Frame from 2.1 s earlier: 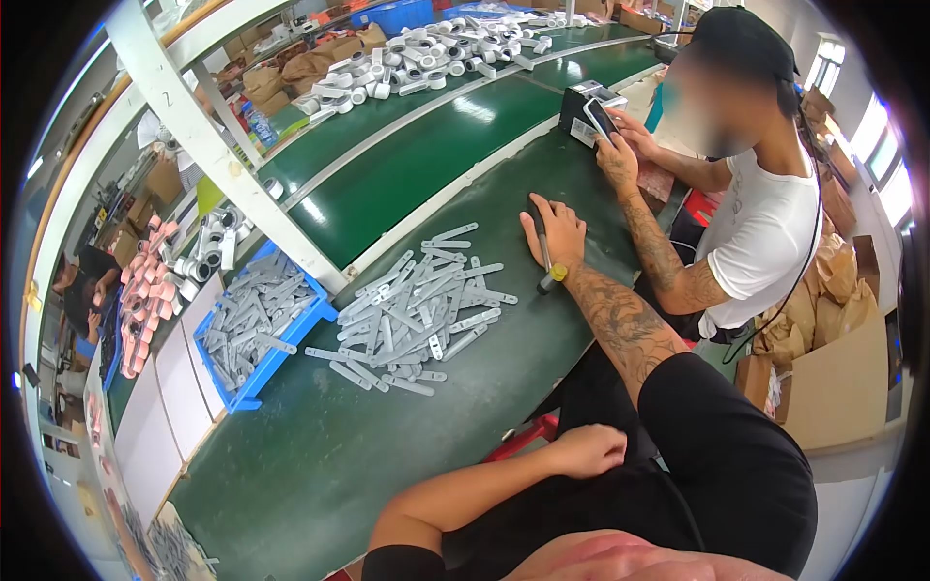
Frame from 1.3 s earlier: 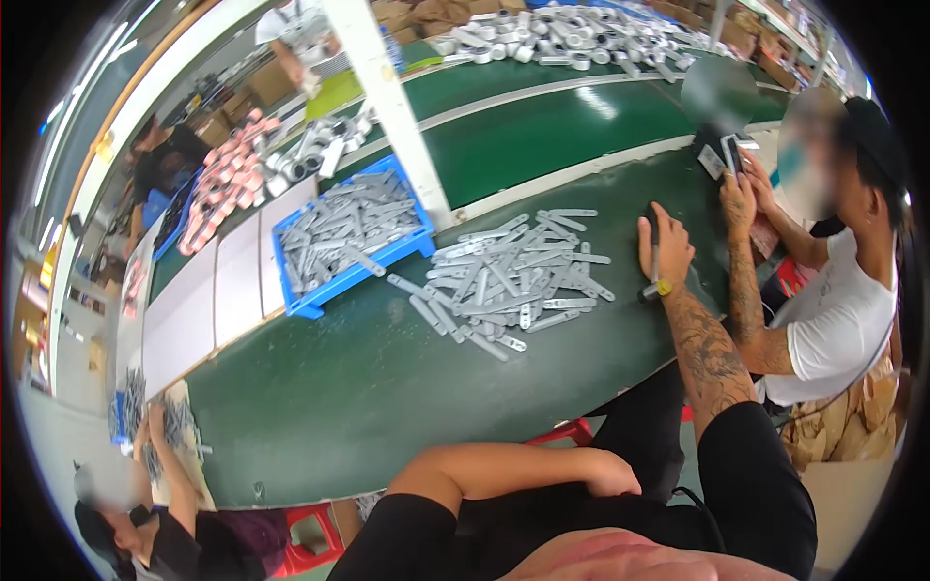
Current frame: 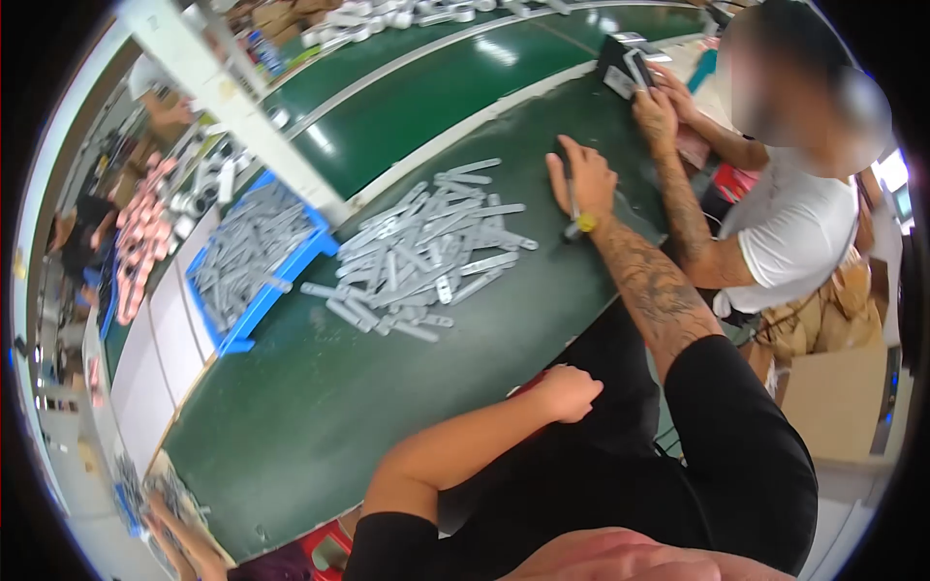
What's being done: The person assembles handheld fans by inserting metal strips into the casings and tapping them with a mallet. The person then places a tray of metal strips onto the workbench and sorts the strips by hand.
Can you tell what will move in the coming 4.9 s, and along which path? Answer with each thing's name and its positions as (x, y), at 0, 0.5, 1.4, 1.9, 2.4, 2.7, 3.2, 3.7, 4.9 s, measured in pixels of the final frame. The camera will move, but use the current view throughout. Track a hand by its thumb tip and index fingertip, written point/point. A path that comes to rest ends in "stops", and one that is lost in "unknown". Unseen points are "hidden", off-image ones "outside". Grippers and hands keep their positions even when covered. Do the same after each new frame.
left hand: (586, 409)/(585, 394) (587, 402)/(585, 392) outside (389, 563)/(395, 560) outside outside outside (253, 580)/(353, 571) (295, 249)/(286, 275)

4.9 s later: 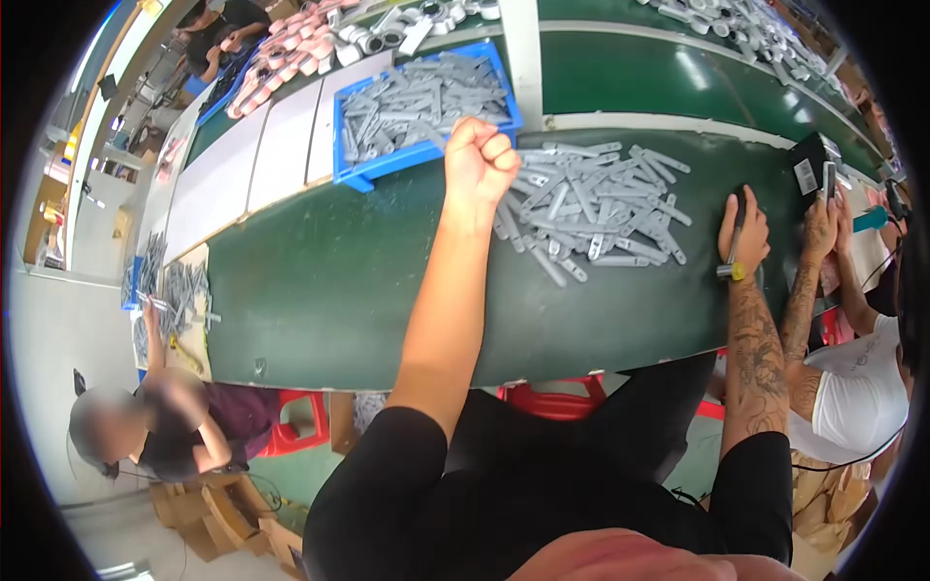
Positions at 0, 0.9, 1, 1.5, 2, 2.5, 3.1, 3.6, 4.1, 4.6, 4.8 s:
flat gray metal strip: (434, 138) (434, 138) (434, 138) (445, 194) (479, 195) (469, 183) (454, 187) (454, 183) (458, 179) (448, 180) (448, 184)
left hand: (489, 126)/(463, 143) (472, 147)/(444, 165) (439, 166)/(424, 182) (448, 197)/(439, 192) (496, 198)/(488, 169) (477, 188)/(462, 165) (454, 186)/(456, 164) (449, 187)/(454, 167) (454, 188)/(463, 172) (449, 191)/(457, 176) (447, 190)/(455, 176)

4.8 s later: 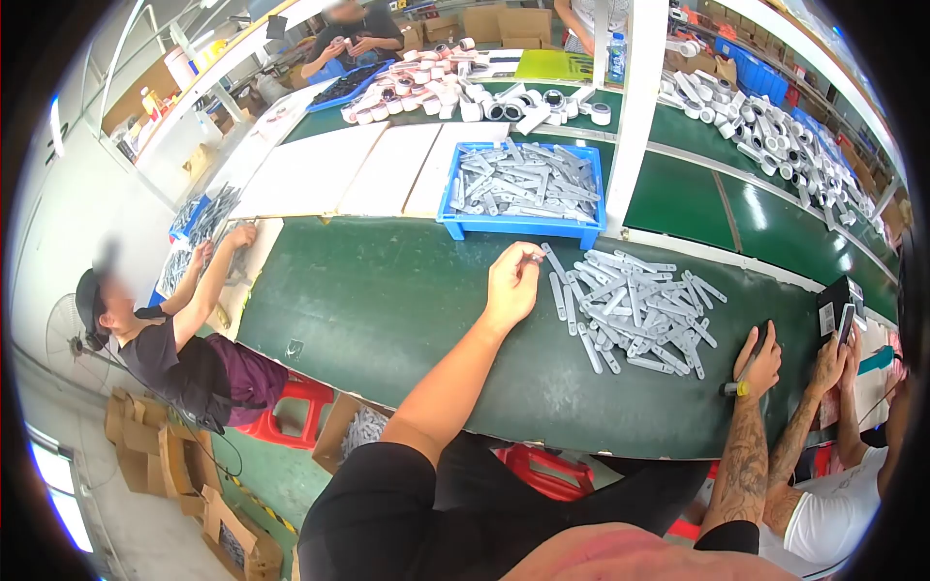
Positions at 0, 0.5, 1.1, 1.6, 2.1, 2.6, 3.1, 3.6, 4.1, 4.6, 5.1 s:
left hand: (531, 263)/(541, 254) (523, 259)/(527, 238) (520, 261)/(531, 246) (527, 260)/(537, 243) (531, 265)/(543, 257) (530, 262)/(542, 257) (525, 262)/(537, 254) (525, 263)/(536, 257) stops

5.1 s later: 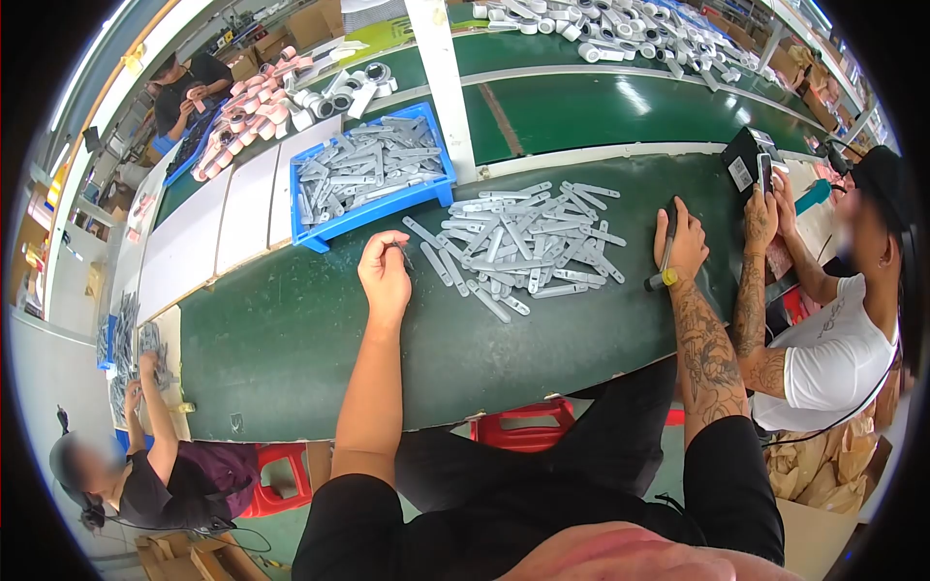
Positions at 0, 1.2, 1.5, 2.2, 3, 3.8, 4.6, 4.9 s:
flat gray metal strip: (403, 254) (404, 254) (405, 253) (407, 252) (389, 236) (402, 242) stops
left hand: (393, 247)/(403, 237) (393, 247)/(405, 239) (394, 246)/(406, 238) (396, 246)/(406, 240) (394, 238)/(377, 227) (403, 245)/(399, 229) (402, 244)/(396, 223) (423, 239)/(418, 218)

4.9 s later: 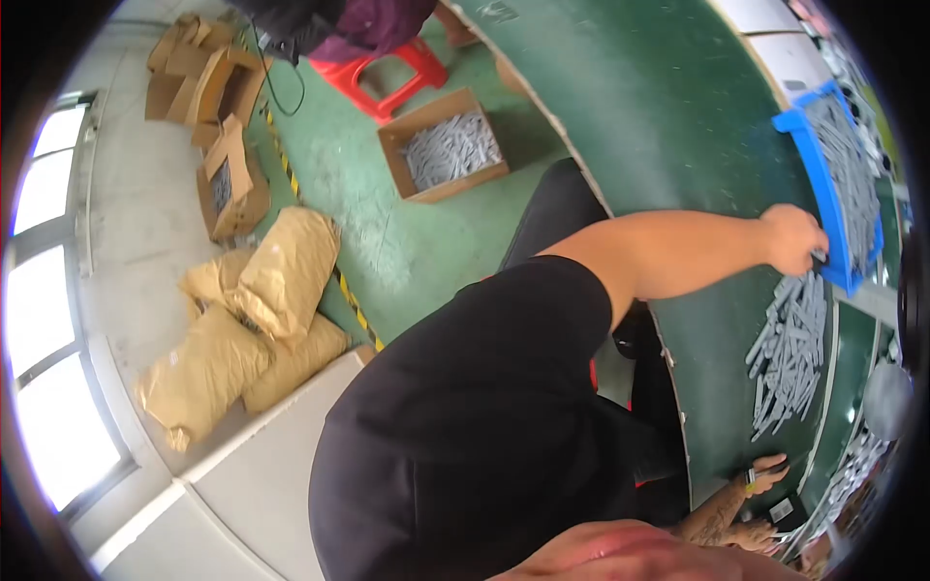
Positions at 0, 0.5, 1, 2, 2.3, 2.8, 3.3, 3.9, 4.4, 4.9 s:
small mallet with yellow tip and black handle: (764, 474) (764, 474) (764, 474) (764, 474) (764, 474) (764, 474) (718, 462) (728, 434) (731, 437) (736, 439)
open cardboard box of metal strips: (443, 145) (443, 145) (443, 145) (458, 212) (458, 219) (458, 226) (472, 246) (472, 246) (472, 246) hidden
left hand: (807, 262)/(821, 255) (823, 284)/(826, 277) (496, 99)/(495, 104) (479, 270)/(482, 267) (497, 289)/(489, 283) (501, 248)/(518, 271) (541, 271)/(507, 226) (535, 254)/(507, 218) unknown
right hand: (782, 453)/(786, 462) (777, 458)/(783, 466) (770, 457)/(778, 464) (759, 465)/(766, 477) (764, 454)/(771, 459) (760, 445)/(775, 446) (754, 448)/(774, 449) (750, 445)/(765, 447) (746, 449)/(763, 450) (742, 457)/(767, 454)

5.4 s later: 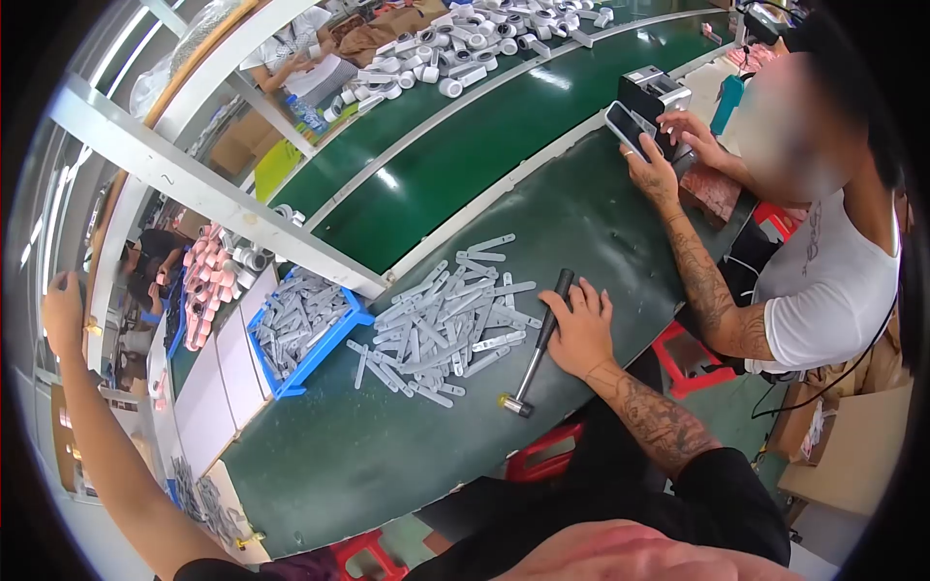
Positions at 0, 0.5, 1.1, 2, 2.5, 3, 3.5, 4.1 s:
left hand: (72, 273)/(57, 271) (64, 323)/(59, 336) (69, 338)/(58, 354) (143, 353)/(140, 350) (472, 351)/(467, 356) (465, 350)/(461, 359) (474, 352)/(469, 360) (476, 352)/(471, 361)

